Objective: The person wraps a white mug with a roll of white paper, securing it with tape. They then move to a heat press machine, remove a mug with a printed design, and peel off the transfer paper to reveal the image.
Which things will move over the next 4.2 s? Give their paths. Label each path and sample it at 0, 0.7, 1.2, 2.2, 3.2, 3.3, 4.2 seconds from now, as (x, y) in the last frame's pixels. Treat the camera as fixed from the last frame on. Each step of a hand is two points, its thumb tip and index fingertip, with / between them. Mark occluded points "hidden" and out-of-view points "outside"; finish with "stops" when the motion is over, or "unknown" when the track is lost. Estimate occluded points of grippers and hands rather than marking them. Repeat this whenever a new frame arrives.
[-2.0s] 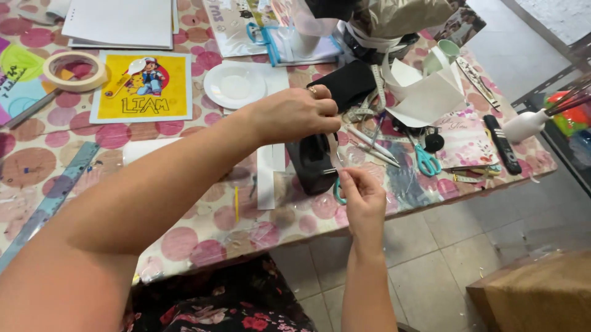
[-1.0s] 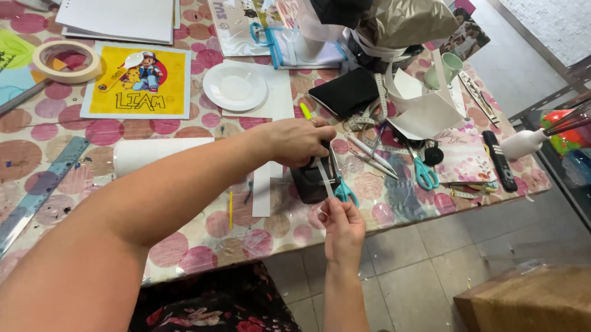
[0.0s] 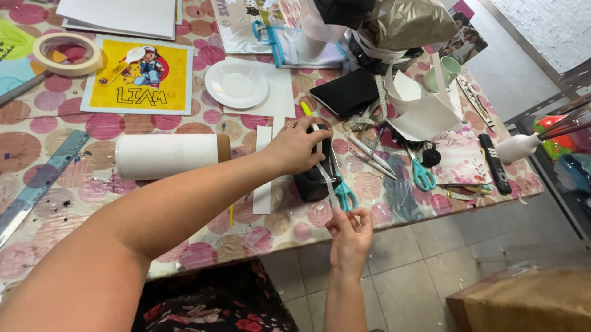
white paper-wrapped tumbler with brown base: (172, 155) (172, 155) (172, 155) (136, 177) (162, 175) (162, 177) (173, 180)
strip of tape: (329, 186) (291, 210) (255, 232) hidden (163, 165) (164, 176) hidden
left hand: (324, 158)/(330, 134) (327, 158)/(333, 125) (248, 241)/(255, 227) (140, 206)/(137, 185) (135, 164)/(138, 164) (138, 172)/(139, 170) (155, 174)/(142, 180)
right hand: (338, 210)/(353, 215) (363, 211)/(366, 210) (266, 237)/(262, 232) (213, 224)/(218, 227) (188, 162)/(186, 152) (190, 171)/(194, 160) (193, 173)/(210, 166)

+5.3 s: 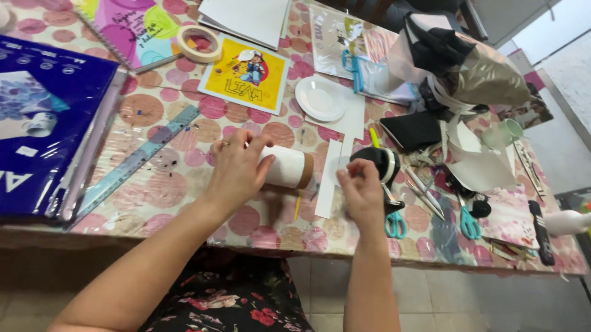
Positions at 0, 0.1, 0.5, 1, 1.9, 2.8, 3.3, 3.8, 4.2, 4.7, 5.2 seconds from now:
white paper-wrapped tumbler with brown base: (277, 166) (256, 158) (272, 150) (272, 150) (261, 154) (246, 148) (251, 147) (247, 145) (237, 144) hidden hidden
narrow white tape roll: (390, 165) (390, 165) (390, 174) (392, 169) (390, 151) (390, 151) (390, 151) (390, 151) (390, 151) hidden hidden
left hand: (272, 159)/(269, 145) (304, 167)/(307, 151) (399, 159)/(396, 153) (394, 185)/(400, 158) (236, 160)/(241, 132) (237, 169)/(241, 143) (234, 159)/(224, 144) (227, 155)/(219, 136) (118, 179)/(101, 154) outside unknown
right hand: (340, 175)/(349, 169) (385, 176)/(391, 178) (390, 187)/(386, 191) (391, 223)/(385, 227) (303, 153)/(304, 152) (240, 151)/(254, 156) (260, 156)/(272, 149) (261, 155)/(270, 145) (239, 147)/(250, 142) outside outside

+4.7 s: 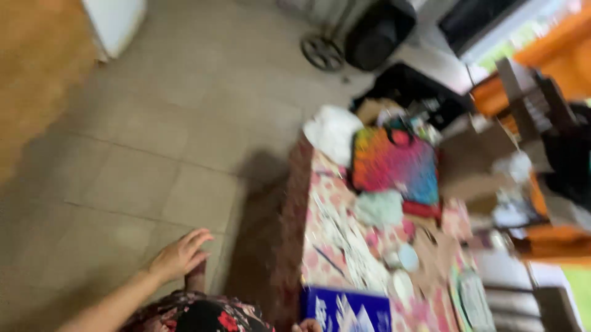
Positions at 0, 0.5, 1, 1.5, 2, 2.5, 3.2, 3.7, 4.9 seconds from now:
left hand: (208, 255)/(212, 238) (115, 83)/(108, 76) outside outside outside outside outside outside outside
right hand: (298, 324)/(302, 328) (262, 137)/(269, 138) outside outside outside outside outside outside outside

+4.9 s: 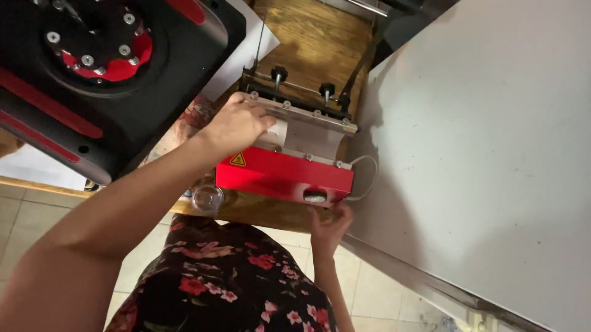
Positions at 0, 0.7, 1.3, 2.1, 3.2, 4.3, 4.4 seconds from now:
white mug with yellow cartoon print: (272, 133) (257, 130) (194, 129) (72, 225) outside outside outside
left hand: (266, 131)/(268, 124) (253, 126)/(254, 117) (188, 144)/(186, 136) (16, 230)/(8, 207) outside outside outside
right hand: (306, 209)/(340, 205) (310, 203)/(345, 198) (303, 199)/(331, 189) (248, 210)/(276, 185) outside outside outside

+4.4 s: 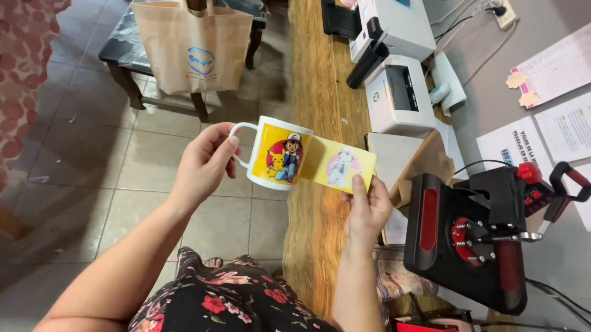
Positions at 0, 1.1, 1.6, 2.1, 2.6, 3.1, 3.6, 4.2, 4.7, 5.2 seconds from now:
white mug with yellow cartoon print: (280, 153) (294, 157) (295, 159) (294, 159) (293, 157) (282, 157) (271, 165) (83, 81) outside outside
yellow printed transfer paper: (341, 166) (315, 163) (310, 159) (308, 159) (308, 158) (295, 157) (280, 172) hidden hidden hidden
left hand: (233, 141)/(239, 131) (266, 164)/(267, 160) (274, 165)/(274, 163) (271, 165)/(273, 161) (271, 162)/(274, 159) (267, 163)/(272, 157) (258, 161)/(262, 157) (76, 81)/(80, 89) outside outside
right hand: (357, 177)/(362, 172) (314, 176)/(313, 176) (302, 174)/(303, 174) (301, 173)/(303, 172) (299, 173)/(301, 172) (292, 173)/(289, 170) (280, 174)/(294, 141) (94, 102)/(83, 66) (29, 6)/outside outside

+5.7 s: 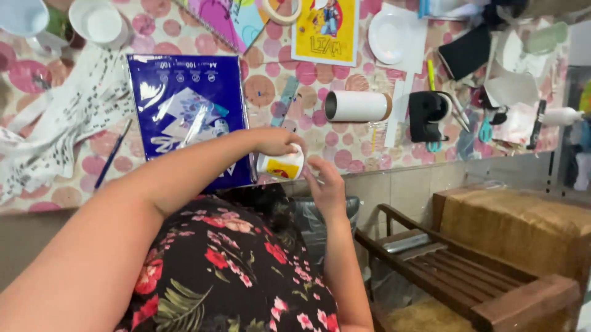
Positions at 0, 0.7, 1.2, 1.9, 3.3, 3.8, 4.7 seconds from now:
white mug with yellow cartoon print: (281, 162) (288, 138) (285, 136) (290, 133) (286, 132) (283, 132) (285, 142)
left hand: (300, 153)/(304, 151) (277, 145)/(277, 134) (281, 148)/(283, 139) (282, 144)/(281, 132) (278, 139)/(273, 126) (272, 135)/(272, 124) (269, 163)/(266, 146)
right hand: (304, 171)/(310, 161) (301, 136)/(299, 132) (295, 126)/(287, 126) (285, 126)/(280, 126) (283, 122)/(286, 121) (292, 121)/(292, 120) (308, 103)/(304, 99)

